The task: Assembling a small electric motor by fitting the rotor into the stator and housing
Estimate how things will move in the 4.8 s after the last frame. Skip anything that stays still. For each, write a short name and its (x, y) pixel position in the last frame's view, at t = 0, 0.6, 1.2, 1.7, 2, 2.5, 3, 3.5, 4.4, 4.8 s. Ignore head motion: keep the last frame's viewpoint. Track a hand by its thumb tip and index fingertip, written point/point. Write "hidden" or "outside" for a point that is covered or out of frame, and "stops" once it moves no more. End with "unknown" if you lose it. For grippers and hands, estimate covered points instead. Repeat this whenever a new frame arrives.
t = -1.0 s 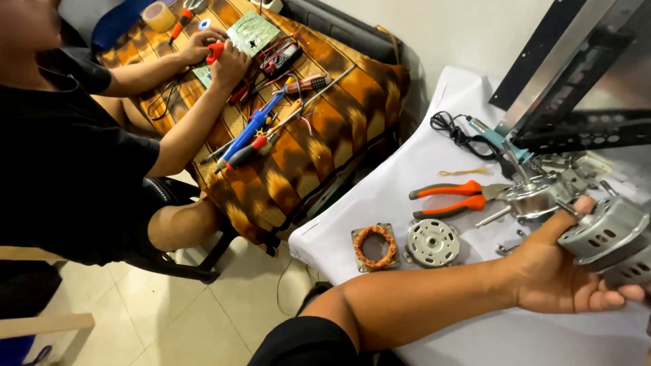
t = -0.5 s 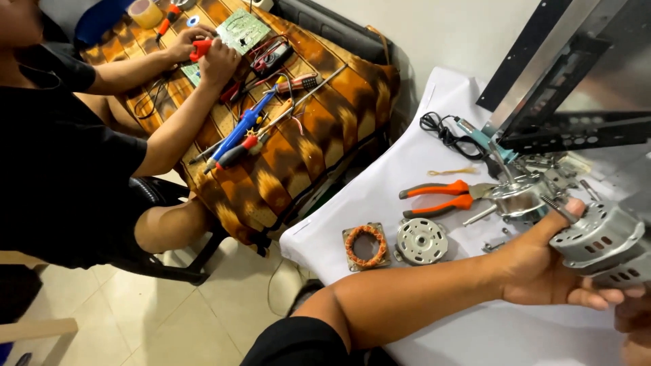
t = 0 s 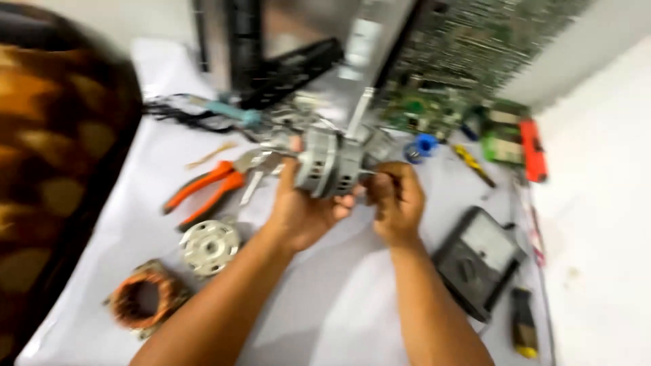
left hand: (292, 147)/(345, 174) (295, 139)/(356, 178) (291, 137)/(352, 172) (289, 137)/(349, 169) (286, 136)/(349, 169) (286, 137)/(348, 168) (276, 133)/(342, 163) (279, 135)/(344, 166) (289, 134)/(352, 168) (295, 133)/(356, 173)
right hand: (379, 174)/(375, 175) (393, 172)/(377, 193) (388, 164)/(374, 193) (394, 162)/(375, 192) (388, 162)/(378, 181) (389, 161)/(378, 183) (393, 165)/(385, 175) (402, 162)/(384, 186) (384, 169)/(377, 173) (390, 169)/(377, 188)

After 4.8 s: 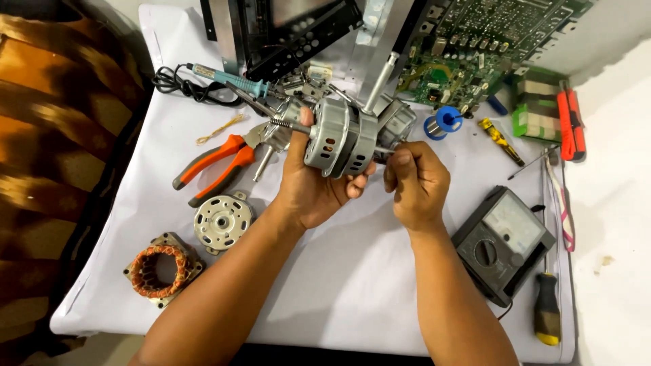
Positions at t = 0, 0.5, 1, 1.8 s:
silver electric motor with shaft: (341, 138) (346, 148) (343, 169) (359, 181)
left hand: (302, 110)/(367, 153) (309, 114)/(369, 151) (307, 136)/(366, 158) (325, 176)/(362, 175)
right hand: (404, 149)/(390, 169) (404, 146)/(392, 167) (403, 165)/(389, 181) (432, 195)/(418, 177)

